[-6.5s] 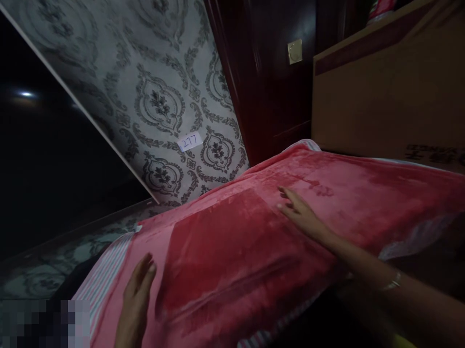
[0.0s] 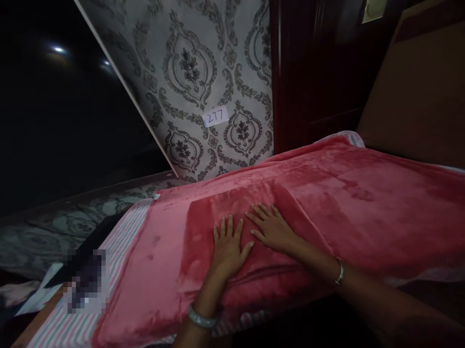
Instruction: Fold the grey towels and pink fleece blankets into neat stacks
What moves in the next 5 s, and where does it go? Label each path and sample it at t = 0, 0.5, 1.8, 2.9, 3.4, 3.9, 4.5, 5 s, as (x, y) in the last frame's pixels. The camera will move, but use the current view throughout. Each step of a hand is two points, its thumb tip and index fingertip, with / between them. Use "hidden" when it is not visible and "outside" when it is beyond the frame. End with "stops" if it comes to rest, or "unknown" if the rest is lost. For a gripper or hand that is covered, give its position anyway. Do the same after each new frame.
folded pink fleece blanket: (246, 232) (246, 232) (246, 232) (246, 232) (246, 232) (247, 235) (246, 225) (246, 222)
left hand: (250, 242)/(241, 221) (249, 241)/(241, 221) (206, 258)/(205, 240) (212, 203)/(207, 199) unknown
right hand: (251, 230)/(245, 214) (255, 236)/(249, 220) (314, 243)/(299, 221) (262, 189)/(266, 182) (275, 186)/(277, 185) (274, 187)/(279, 183) (279, 185)/(280, 181) (294, 212)/(288, 197)

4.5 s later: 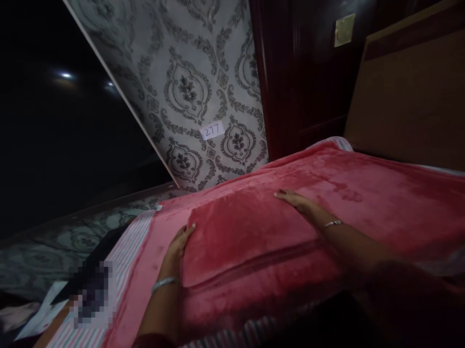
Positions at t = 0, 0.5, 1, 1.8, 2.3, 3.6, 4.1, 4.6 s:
left hand: (197, 222)/(194, 220) (201, 249)/(197, 234) (196, 256)/(183, 243) (250, 250)/(244, 231) (248, 249)/(242, 231) (227, 211)/(220, 204) (227, 212)/(220, 205) (211, 226)/(204, 217)
right hand: (274, 191)/(275, 187) (287, 215)/(282, 202) (298, 220)/(294, 203) (255, 245)/(248, 229) (256, 246)/(249, 231) (242, 206)/(243, 198) (243, 208)/(243, 198) (260, 212)/(259, 201)

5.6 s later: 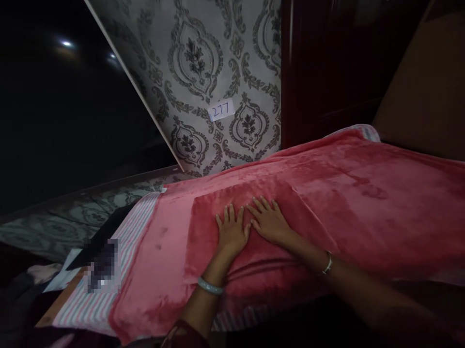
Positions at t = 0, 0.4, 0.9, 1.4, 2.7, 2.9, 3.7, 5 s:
left hand: (249, 223)/(242, 208) (249, 225)/(241, 209) (257, 247)/(248, 225) (220, 258)/(215, 239) (244, 210)/(239, 198) unknown
right hand: (251, 219)/(246, 207) (253, 223)/(248, 209) (263, 241)/(257, 223) (291, 247)/(281, 229) (249, 206)/(246, 196) (249, 205)/(245, 196) (248, 201)/(245, 191) (258, 190)/(258, 181)

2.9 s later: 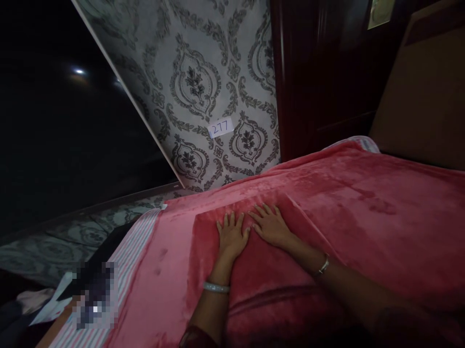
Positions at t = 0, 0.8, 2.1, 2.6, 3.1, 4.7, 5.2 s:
folded pink fleece blanket: (254, 247) (254, 247) (254, 247) (254, 247) (254, 247) (256, 256) (252, 258)
right hand: (253, 224)/(248, 213) (251, 219)/(248, 208) (261, 207)/(261, 197) (262, 206)/(261, 197) (263, 261)/(256, 239) (323, 245)/(313, 226) unknown

